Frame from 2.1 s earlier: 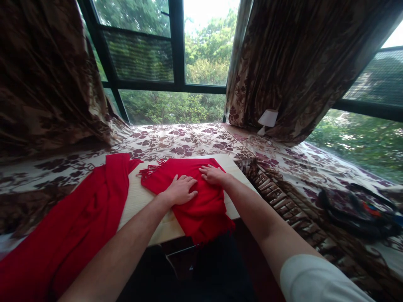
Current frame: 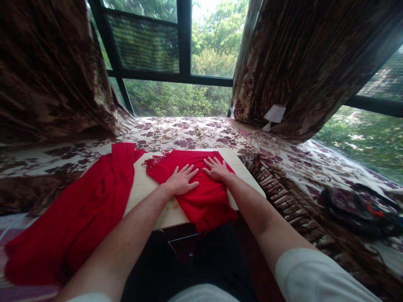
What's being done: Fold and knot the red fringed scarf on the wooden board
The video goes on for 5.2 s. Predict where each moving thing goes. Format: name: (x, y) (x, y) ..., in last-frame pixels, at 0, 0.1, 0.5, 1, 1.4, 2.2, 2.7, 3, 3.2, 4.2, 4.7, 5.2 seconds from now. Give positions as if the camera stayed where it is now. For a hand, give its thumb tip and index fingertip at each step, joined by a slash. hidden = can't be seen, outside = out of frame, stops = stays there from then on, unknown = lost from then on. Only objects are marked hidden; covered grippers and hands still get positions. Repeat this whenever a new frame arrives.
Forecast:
red fringed scarf: (198, 186) (198, 186) (198, 186) (196, 179) (196, 177) (196, 176) (195, 175) (201, 180) (196, 181) stops
left hand: (199, 183)/(199, 169) (199, 183)/(198, 170) (204, 183)/(200, 170) (226, 183)/(225, 179) (240, 202)/(235, 193) (242, 207)/(238, 200) (224, 195)/(222, 179) (205, 181)/(199, 169) (199, 181)/(194, 170) (192, 170)/(190, 161) (177, 180)/(171, 169) (172, 177)/(166, 168)

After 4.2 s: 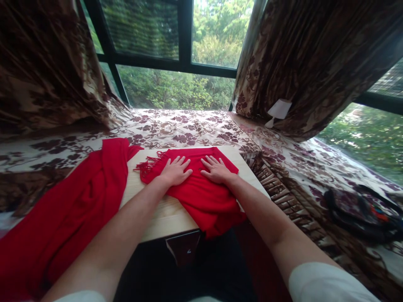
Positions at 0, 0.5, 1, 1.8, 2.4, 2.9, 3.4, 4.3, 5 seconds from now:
red fringed scarf: (196, 185) (196, 185) (196, 185) (196, 185) (197, 184) (203, 188) (202, 185) (204, 185) (201, 172)
left hand: (193, 170)/(191, 160) (176, 182)/(170, 168) (171, 178)/(164, 167) (165, 166)/(161, 155) (163, 172)/(151, 168) (170, 179)/(168, 178) (202, 197)/(200, 197) (207, 209)/(215, 209) (204, 184)/(197, 167)
right hand: (200, 172)/(201, 159) (215, 177)/(220, 165) (215, 177)/(220, 165) (215, 177)/(220, 165) (221, 172)/(222, 166) unknown

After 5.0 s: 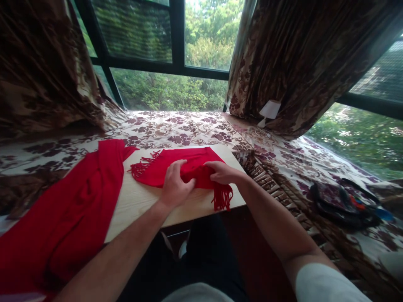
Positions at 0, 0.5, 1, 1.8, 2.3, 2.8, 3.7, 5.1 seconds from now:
red fringed scarf: (191, 168) (189, 164) (188, 163) (185, 165) (183, 167) (190, 176) (193, 164) (195, 166)
left hand: (195, 179)/(188, 164) (197, 178)/(199, 175) (185, 153)/(185, 153) (177, 154)/(173, 148) (178, 159)/(177, 156) (183, 159)/(184, 157) (189, 170)/(187, 160) (183, 160)/(180, 156)
right hand: (214, 177)/(202, 174) (220, 176)/(211, 173) (200, 132)/(202, 139) (197, 140)/(197, 140) (185, 163)/(191, 161) (192, 158)/(190, 154) (195, 161)/(192, 154) unknown

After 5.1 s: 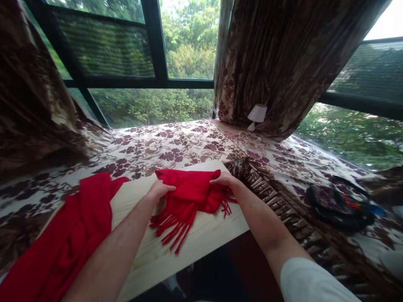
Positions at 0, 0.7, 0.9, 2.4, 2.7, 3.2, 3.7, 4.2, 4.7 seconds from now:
red fringed scarf: (190, 191) (190, 182) (194, 169) (191, 156) stops
left hand: (177, 188)/(173, 183) (179, 178)/(178, 171) (184, 167)/(181, 162) unknown

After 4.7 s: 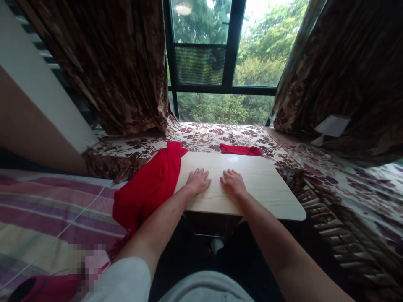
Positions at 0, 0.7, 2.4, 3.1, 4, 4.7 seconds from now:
red fringed scarf: (169, 170) (170, 167) (199, 173) hidden (222, 170) (210, 174)
left hand: (210, 179)/(208, 171) (180, 166)/(179, 165) (205, 180)/(205, 180) (226, 207)/(225, 188) (208, 179)/(211, 176) (204, 174)/(204, 172)
right hand: (222, 177)/(223, 173) (224, 177)/(224, 174) (216, 180)/(211, 178) unknown

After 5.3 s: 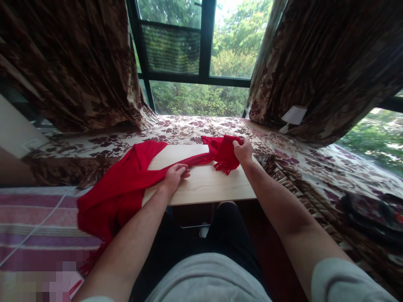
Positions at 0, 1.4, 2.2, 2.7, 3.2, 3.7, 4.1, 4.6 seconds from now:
red fringed scarf: (211, 155) (206, 150) (210, 159) (215, 148) (222, 157) (223, 160) stops
left hand: (186, 168)/(187, 167) (180, 164)/(180, 163) (173, 161)/(182, 163) (158, 161)/(173, 159) (168, 162)/(171, 163) (180, 166)/(180, 166) (176, 165)/(173, 164) (174, 171)/(171, 171)
right hand: (236, 142)/(236, 143) (227, 143)/(226, 144) (192, 164)/(192, 164) (224, 141)/(220, 141) (245, 145)/(246, 144) (194, 175)/(192, 167) (204, 171)/(203, 168) (201, 169)/(202, 163)

